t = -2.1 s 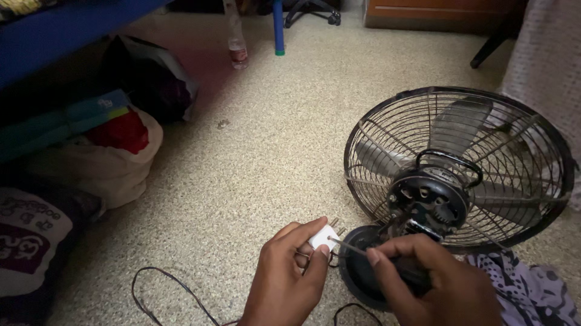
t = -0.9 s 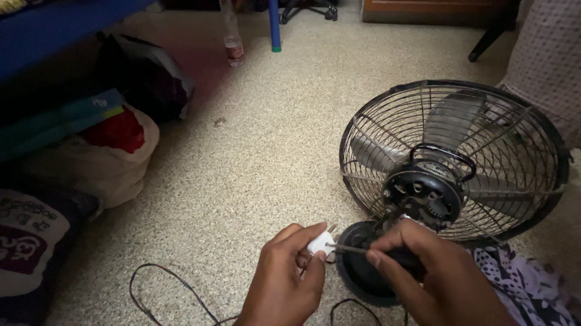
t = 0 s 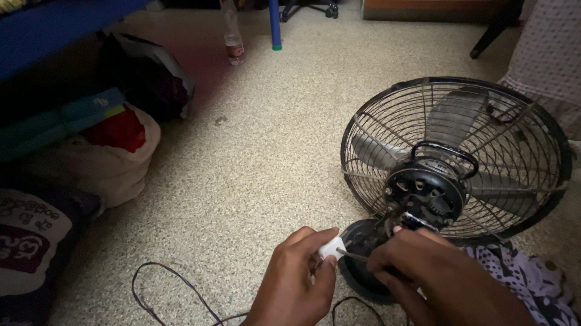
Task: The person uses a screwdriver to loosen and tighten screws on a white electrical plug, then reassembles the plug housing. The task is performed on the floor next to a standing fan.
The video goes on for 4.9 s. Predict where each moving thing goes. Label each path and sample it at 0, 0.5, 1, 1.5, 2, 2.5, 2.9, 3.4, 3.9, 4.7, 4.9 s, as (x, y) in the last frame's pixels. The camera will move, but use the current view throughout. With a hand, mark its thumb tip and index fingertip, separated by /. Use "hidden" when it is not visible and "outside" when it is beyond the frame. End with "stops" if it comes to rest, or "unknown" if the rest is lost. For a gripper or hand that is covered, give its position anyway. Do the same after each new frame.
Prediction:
white two-pin electrical plug: (333, 247) (336, 248) (319, 234) (311, 227) (308, 228) (305, 229) (306, 229) (312, 232) (312, 234) stops
black-handled screwdriver: (381, 265) (382, 260) (379, 259) (367, 254) (363, 255) (361, 254) (363, 248) (365, 247) (368, 244) (356, 238) (356, 240)
left hand: (333, 261)/(336, 235) (338, 258)/(341, 232) (320, 246)/(321, 212) (312, 238)/(310, 206) (310, 239)/(308, 206) (308, 240)/(304, 209) (310, 242)/(308, 212) (314, 244)/(314, 213) (313, 249)/(315, 214) (316, 247)/(322, 217) (314, 251)/(321, 213)
right hand: (381, 284)/(379, 276) (394, 253)/(400, 250) (391, 278)/(396, 268) (370, 259)/(374, 248) (368, 259)/(371, 249) (368, 272)/(372, 253) (374, 267)/(370, 246) (377, 267)/(370, 248) (385, 267)/(377, 248) (417, 268)/(380, 250) (391, 279)/(377, 254)

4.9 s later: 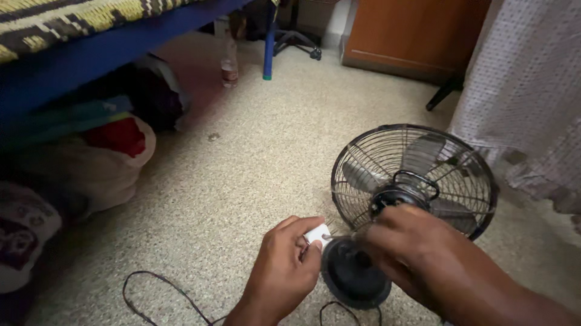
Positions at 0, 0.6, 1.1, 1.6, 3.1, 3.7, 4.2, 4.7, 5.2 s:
white two-pin electrical plug: (318, 235) (310, 224) (309, 224) (306, 227) (307, 229) (310, 231) stops
black-handled screwdriver: (350, 239) (356, 254) (344, 257) (345, 256) (338, 237) (334, 235) (337, 236) (326, 238) (328, 234)
left hand: (318, 247)/(321, 219) (309, 232)/(306, 208) (308, 232)/(306, 208) (309, 234)/(307, 210) (310, 240)/(308, 216) (311, 242)/(311, 216) (316, 244)/(318, 223) stops
right hand: (377, 268)/(365, 251) (352, 264)/(355, 247) (335, 260)/(343, 247) (338, 258)/(343, 248) (366, 253)/(335, 232) (369, 252)/(344, 240) (351, 247)/(357, 240) (356, 251)/(338, 238) (349, 239)/(355, 236)

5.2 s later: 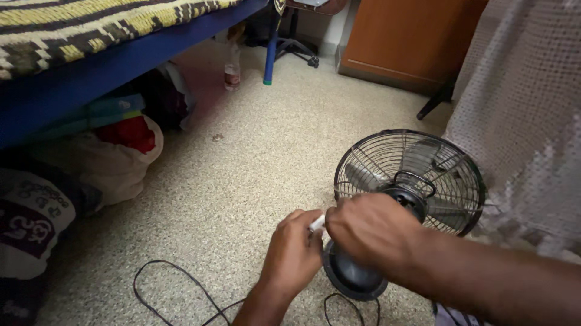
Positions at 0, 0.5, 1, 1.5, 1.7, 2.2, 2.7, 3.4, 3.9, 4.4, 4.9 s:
white two-pin electrical plug: (318, 223) (312, 216) (317, 214) (320, 218) (320, 217) (319, 216) (320, 213) (319, 214) (328, 222) (332, 231) (324, 227)
black-handled screwdriver: (332, 225) (334, 222) (336, 218) (341, 222) (334, 220) (344, 221) (344, 219) (348, 220) (361, 228) (372, 238) (369, 241)
left hand: (321, 231)/(320, 214) (315, 223)/(314, 203) (319, 224)/(319, 203) (323, 226)/(322, 206) (323, 224)/(323, 203) (320, 224)/(319, 203) (322, 219)/(323, 196) (321, 222)/(321, 199) (329, 231)/(330, 210) (332, 237)/(336, 218) (325, 238)/(331, 216)
right hand: (352, 229)/(356, 227) (353, 228)/(344, 212) (372, 231)/(354, 205) (362, 232)/(352, 208) (371, 236)/(348, 212) (364, 237)/(352, 213) (367, 234)/(348, 218) (358, 227)/(346, 217) (362, 228)/(366, 237) (358, 231)/(363, 227) (369, 238)/(359, 221)

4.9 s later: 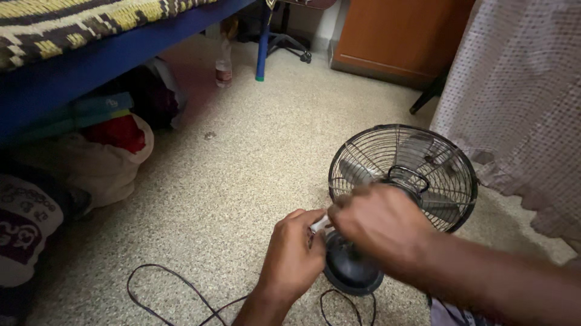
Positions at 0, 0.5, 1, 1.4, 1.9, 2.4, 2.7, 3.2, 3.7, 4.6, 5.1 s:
white two-pin electrical plug: (320, 224) (311, 215) (316, 217) (317, 219) (317, 220) (318, 219) (316, 213) (316, 207) (317, 207) (315, 212) (318, 215)
black-handled screwdriver: (366, 237) (363, 239) (361, 242) (366, 241) (351, 233) (336, 224) (327, 218) (323, 214) (326, 214) hidden hidden
left hand: (322, 235)/(327, 213) (313, 220)/(311, 200) (312, 227)/(314, 205) (315, 228)/(318, 204) (315, 229)/(317, 207) (317, 226)/(320, 208) (316, 219)/(315, 197) (317, 213)/(316, 190) (316, 214)/(314, 188) (318, 219)/(317, 199) (320, 222)/(321, 201)
right hand: (365, 234)/(356, 218) (340, 236)/(347, 229) (336, 226)/(342, 235) (330, 224)/(330, 235) (330, 229)/(337, 233) (347, 232)/(338, 219) (333, 224)/(333, 219) (325, 222)/(323, 232) (321, 219)/(320, 227) (348, 229)/(336, 220) (355, 235)/(332, 217)

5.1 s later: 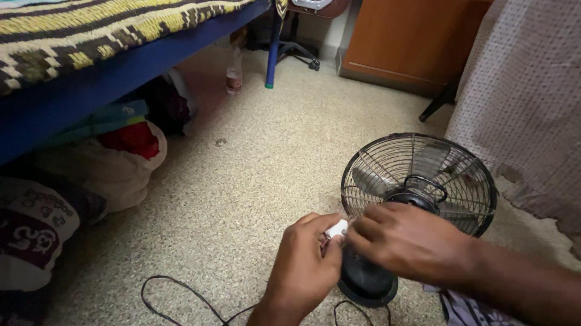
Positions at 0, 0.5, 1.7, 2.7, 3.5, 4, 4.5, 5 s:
white two-pin electrical plug: (337, 229) (336, 221) (341, 227) (329, 229) (330, 219) (336, 228) stops
black-handled screwdriver: hidden (370, 245) (350, 235) hidden (382, 285) (357, 244) (349, 240) (350, 238)
left hand: (339, 237)/(339, 215) (338, 231)/(338, 205) (339, 237)/(339, 209) (335, 236)/(338, 211) (334, 226)/(332, 215) (340, 234)/(339, 224) (341, 236)/(341, 229) (343, 244)/(343, 237)
right hand: (374, 250)/(350, 231) (377, 253)/(371, 257) (352, 239)/(351, 255) (370, 234)/(341, 218) (388, 290)/(384, 289) (360, 254)/(361, 259) (349, 244)/(350, 255) (354, 241)/(358, 253)

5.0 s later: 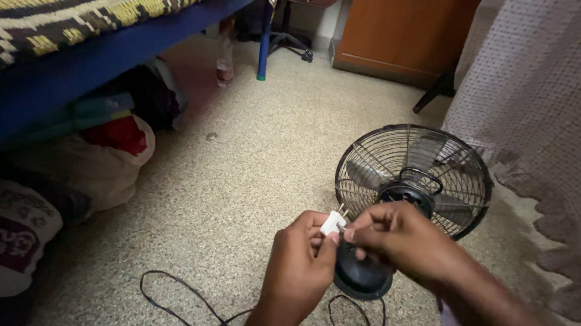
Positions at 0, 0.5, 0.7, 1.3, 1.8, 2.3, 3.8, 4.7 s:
white two-pin electrical plug: (333, 224) (328, 226) (326, 226) (323, 223) (323, 219) (321, 222) (318, 215) (321, 221)
black-handled screwdriver: (345, 230) (340, 230) (339, 229) (336, 223) (334, 220) hidden (351, 233) (331, 225)
left hand: (337, 237)/(338, 230) (334, 239)/(332, 230) (333, 236)/(332, 227) (326, 235)/(327, 224) (326, 230)/(327, 222) (328, 231)/(325, 226) (314, 217)/(319, 212) (324, 223)/(327, 220)
right hand: (348, 233)/(354, 245) (348, 234)/(355, 235) (346, 237)/(348, 234) (360, 240)/(345, 227) (347, 233)/(351, 228) (353, 240)/(341, 226) (352, 238)/(360, 242) (332, 232)/(339, 233)

